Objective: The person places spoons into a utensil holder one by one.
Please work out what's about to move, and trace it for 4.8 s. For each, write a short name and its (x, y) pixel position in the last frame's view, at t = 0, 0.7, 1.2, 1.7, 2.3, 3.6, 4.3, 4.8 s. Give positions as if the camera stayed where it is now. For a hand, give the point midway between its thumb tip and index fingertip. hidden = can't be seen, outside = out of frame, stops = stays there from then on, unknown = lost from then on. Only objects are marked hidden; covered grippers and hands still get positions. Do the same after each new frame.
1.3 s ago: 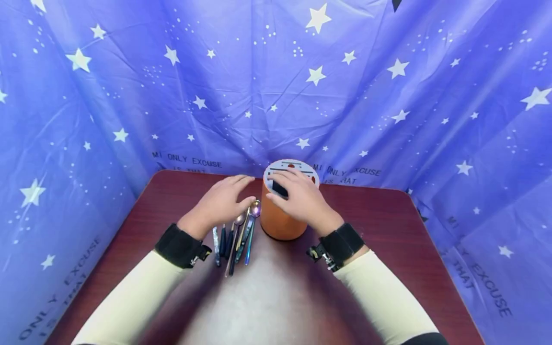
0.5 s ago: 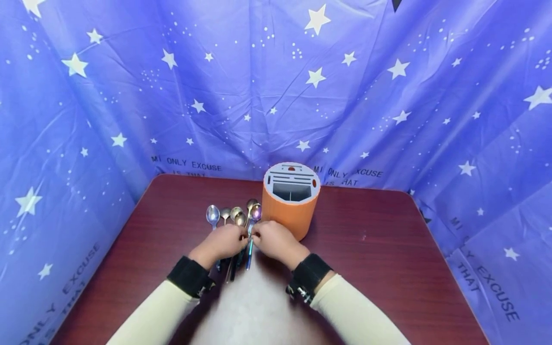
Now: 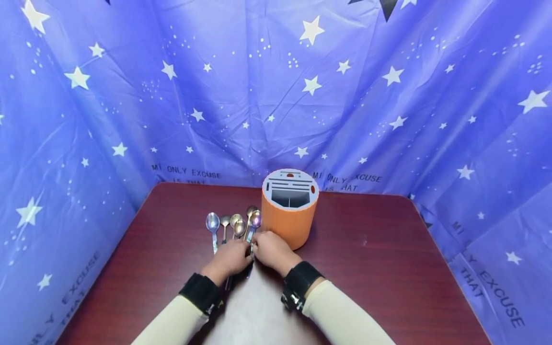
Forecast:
iridescent rainbow spoon: (253, 242) (252, 243) (253, 243) (254, 244) (254, 245) (257, 252) (261, 266) (261, 266)
left hand: (255, 253) (254, 247) (252, 243) (251, 247) (252, 248) (254, 248) (248, 243) (251, 229)
right hand: (257, 248) (258, 252) (259, 256) (260, 259) (258, 259) (247, 276) (249, 281) (252, 267)

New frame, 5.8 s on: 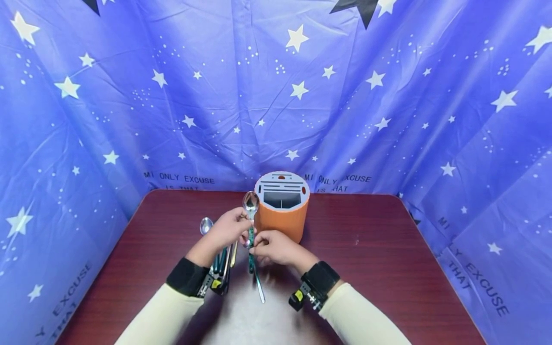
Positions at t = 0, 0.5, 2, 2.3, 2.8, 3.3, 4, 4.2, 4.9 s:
silver spoon with green patterned handle: (251, 233) (255, 228) (274, 204) (276, 193) (279, 180) (278, 176) (278, 168) stops
left hand: (254, 225) (258, 219) (278, 193) (281, 183) (282, 172) (281, 169) (280, 163) stops
right hand: (255, 252) (258, 248) (276, 224) (278, 215) (281, 198) (281, 193) (281, 186) (281, 185) (280, 182)

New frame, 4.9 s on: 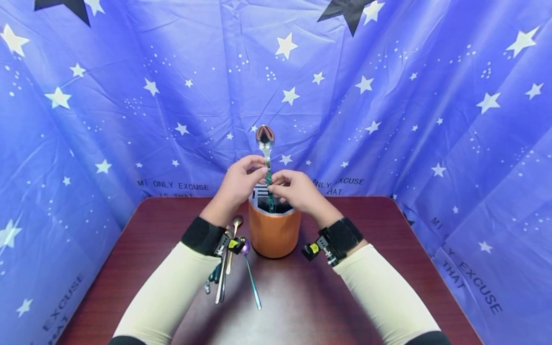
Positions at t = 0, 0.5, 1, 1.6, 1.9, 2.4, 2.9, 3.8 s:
silver spoon with green patterned handle: (268, 171) (269, 182) (266, 195) (259, 197) stops
left hand: (270, 166) (270, 179) (262, 191) (259, 217) (255, 233) (252, 251) (250, 263) (250, 277)
right hand: (273, 186) (273, 193) (274, 194) (256, 214) (253, 229) (251, 247) (253, 260) (254, 273)

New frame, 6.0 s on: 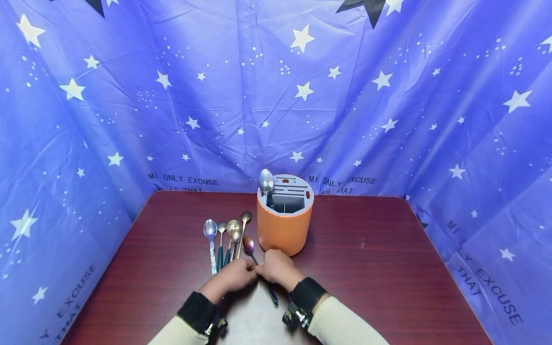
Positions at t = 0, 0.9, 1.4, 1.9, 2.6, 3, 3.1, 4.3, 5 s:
iridescent rainbow spoon: (260, 270) (262, 270) (260, 260) (257, 253) (256, 252) (258, 249) (258, 249) (263, 242) (270, 231)
left hand: (257, 278) (261, 281) (264, 285) (264, 285) (264, 280) (266, 279) (266, 279) (272, 271) (274, 264)
right hand: (266, 272) (266, 267) (262, 259) (259, 254) (259, 250) (258, 245) (257, 244) (262, 232) (271, 221)

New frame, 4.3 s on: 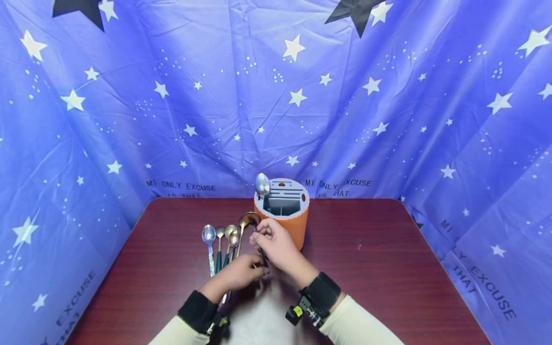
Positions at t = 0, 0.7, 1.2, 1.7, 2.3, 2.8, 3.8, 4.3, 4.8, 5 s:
iridescent rainbow spoon: (260, 244) (266, 233) (271, 228) (275, 219) (281, 199) (286, 183) (286, 177) (285, 183) (275, 198) (272, 195)
left hand: (269, 273) (272, 266) (276, 261) (280, 255) (286, 235) (288, 219) (287, 207) (285, 205) (277, 208) (274, 212)
right hand: (259, 234) (267, 222) (272, 216) (277, 211) (284, 190) (290, 175) (289, 171) (290, 180) (281, 195) (272, 204)

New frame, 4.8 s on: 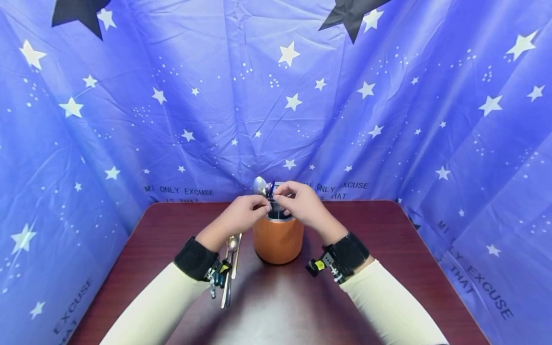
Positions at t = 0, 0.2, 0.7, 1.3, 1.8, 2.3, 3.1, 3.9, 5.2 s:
left hand: (274, 210) (271, 215) (257, 240) (250, 264) (240, 269) (239, 269) (233, 264) (236, 263) (246, 258)
right hand: (278, 198) (269, 207) (258, 236) (252, 262) (250, 272) (249, 277) (249, 277) (250, 278) (246, 276)

